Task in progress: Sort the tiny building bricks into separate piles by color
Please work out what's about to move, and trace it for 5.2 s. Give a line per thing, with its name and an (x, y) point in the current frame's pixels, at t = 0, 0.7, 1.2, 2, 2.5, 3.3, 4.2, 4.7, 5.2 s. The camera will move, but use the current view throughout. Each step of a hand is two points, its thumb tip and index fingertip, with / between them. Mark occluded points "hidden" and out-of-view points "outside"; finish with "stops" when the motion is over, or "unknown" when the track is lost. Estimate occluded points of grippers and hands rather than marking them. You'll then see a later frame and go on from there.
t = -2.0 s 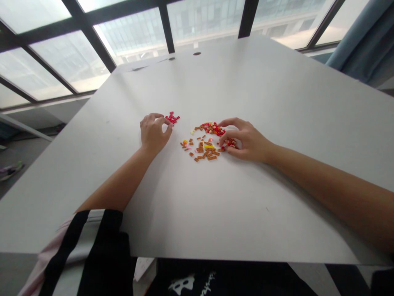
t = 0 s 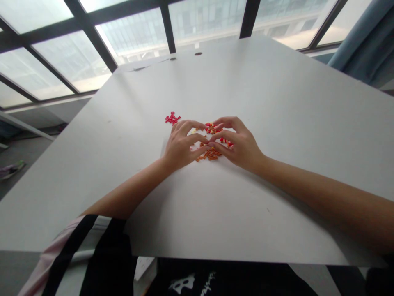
tiny red brick: (209, 143) (167, 124) (168, 125) hidden hidden hidden hidden hidden hidden
tiny red brick: hidden hidden hidden (214, 141) (214, 137) (208, 142) (168, 125) hidden hidden
left hand: (210, 144)/(205, 144) (166, 123)/(165, 124) (166, 125)/(165, 124) (185, 130)/(186, 132) (202, 139)/(201, 138) (206, 143)/(204, 141) (166, 126)/(166, 126) (170, 126)/(169, 125) (171, 127)/(169, 125)
right hand: (209, 143)/(210, 143) (223, 135)/(218, 133) (219, 139)/(218, 137) (217, 141)/(214, 140) (216, 137)/(214, 138) (211, 142)/(209, 141) (228, 137)/(223, 137) (230, 136)/(224, 137) (224, 139)/(223, 138)

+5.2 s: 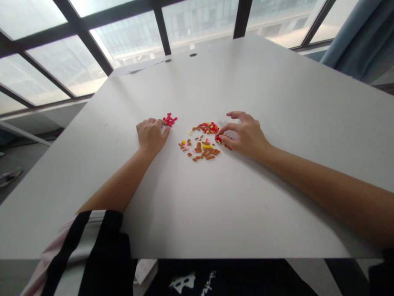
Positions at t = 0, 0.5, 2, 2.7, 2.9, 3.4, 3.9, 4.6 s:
tiny red brick: (217, 138) (216, 138) (206, 139) (168, 126) hidden hidden hidden hidden
left hand: (167, 127)/(165, 126) (167, 127)/(168, 127) (203, 142)/(203, 141) (165, 126)/(165, 125) (165, 125)/(166, 120) (168, 125)/(169, 123) (170, 125)/(170, 125) (170, 126)/(171, 127)
right hand: (220, 136)/(219, 136) (220, 137)/(216, 136) (207, 140)/(205, 141) (220, 141)/(216, 142) (221, 141)/(217, 141) (221, 137)/(215, 140) (220, 139)/(215, 138) (218, 140)/(216, 139)

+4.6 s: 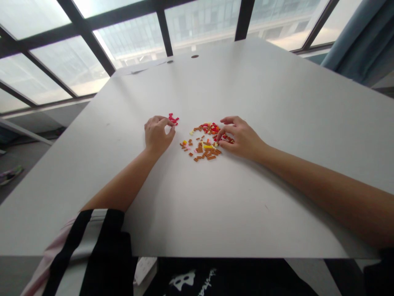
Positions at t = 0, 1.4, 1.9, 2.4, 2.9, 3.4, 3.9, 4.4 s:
tiny red brick: (216, 140) (214, 142) (209, 143) (209, 143) (173, 126) hidden hidden hidden
tiny red brick: hidden hidden hidden hidden hidden (220, 140) (218, 141) (210, 141)
left hand: (171, 127)/(173, 127) (183, 132)/(184, 133) (209, 146)/(204, 145) (208, 146)/(207, 145) (170, 128)/(171, 126) (169, 129)/(168, 127) (170, 127)/(173, 128) (204, 144)/(203, 143)
right hand: (219, 141)/(217, 140) (216, 142)/(214, 142) (211, 144)/(210, 144) (210, 143)/(208, 144) (223, 137)/(221, 137) (222, 139)/(222, 140) (221, 140)/(219, 140) (213, 141)/(212, 141)

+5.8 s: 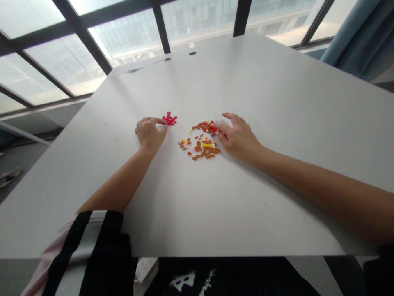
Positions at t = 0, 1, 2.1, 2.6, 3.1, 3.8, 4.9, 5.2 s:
tiny red brick: hidden (209, 134) (210, 138) (207, 141) (207, 141) (169, 125) hidden hidden
left hand: (164, 125)/(164, 124) (167, 126)/(168, 126) (174, 126)/(175, 126) (205, 143)/(202, 142) (203, 143)/(202, 142) (168, 127)/(167, 123) (171, 127)/(173, 128) (177, 129)/(179, 129)
right hand: (218, 132)/(211, 125) (218, 137)/(208, 133) (213, 139)/(212, 139) (207, 142)/(205, 141) (207, 143)/(205, 142) (215, 136)/(215, 135) stops

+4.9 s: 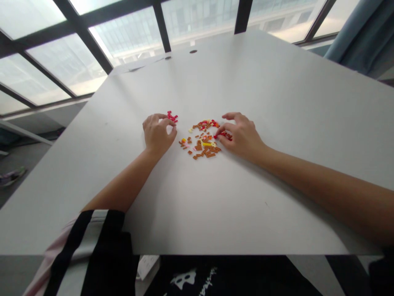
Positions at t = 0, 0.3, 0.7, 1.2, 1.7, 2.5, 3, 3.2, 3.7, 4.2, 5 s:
tiny red brick: (215, 136) (214, 137) (213, 136) (207, 139) (177, 124) (170, 123) hidden hidden hidden hidden hidden
left hand: (172, 127)/(173, 127) (178, 128)/(180, 128) (196, 135)/(195, 136) (207, 141)/(205, 139) (176, 124)/(175, 124) (166, 125)/(167, 123) (173, 127)/(175, 125) stops
right hand: (220, 135)/(217, 136) (217, 137)/(216, 137) (213, 136)/(212, 137) (211, 140)/(207, 140) (214, 137)/(209, 138) (221, 130)/(214, 126) (210, 135)/(204, 131) (211, 134)/(203, 129) (214, 134)/(207, 132) (214, 133)/(205, 128) (213, 134)/(210, 135)

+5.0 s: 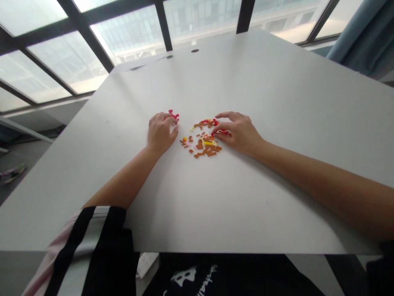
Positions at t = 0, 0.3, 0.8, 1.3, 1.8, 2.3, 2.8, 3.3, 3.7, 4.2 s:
tiny red brick: (212, 135) (212, 133) (207, 135) (198, 129) (170, 123) hidden hidden hidden hidden hidden
tiny red brick: hidden hidden hidden hidden (217, 134) (217, 134) (215, 135) (214, 133) (208, 137) (195, 126)
left hand: (175, 126)/(177, 124) (179, 126)/(180, 125) (207, 136)/(204, 136) (195, 130)/(195, 129) (168, 123)/(168, 122) (167, 124)/(169, 123) (171, 123)/(174, 123) (188, 129)/(190, 130) (205, 136)/(203, 136) (190, 128)/(190, 127)
right hand: (214, 134)/(212, 135) (214, 133)/(212, 134) (208, 135)/(208, 136) (215, 129)/(210, 130) (217, 135)/(218, 133) (218, 134)/(218, 133) (217, 134)/(217, 134) (216, 134)/(216, 134) (210, 137)/(208, 137) (221, 126)/(215, 124)

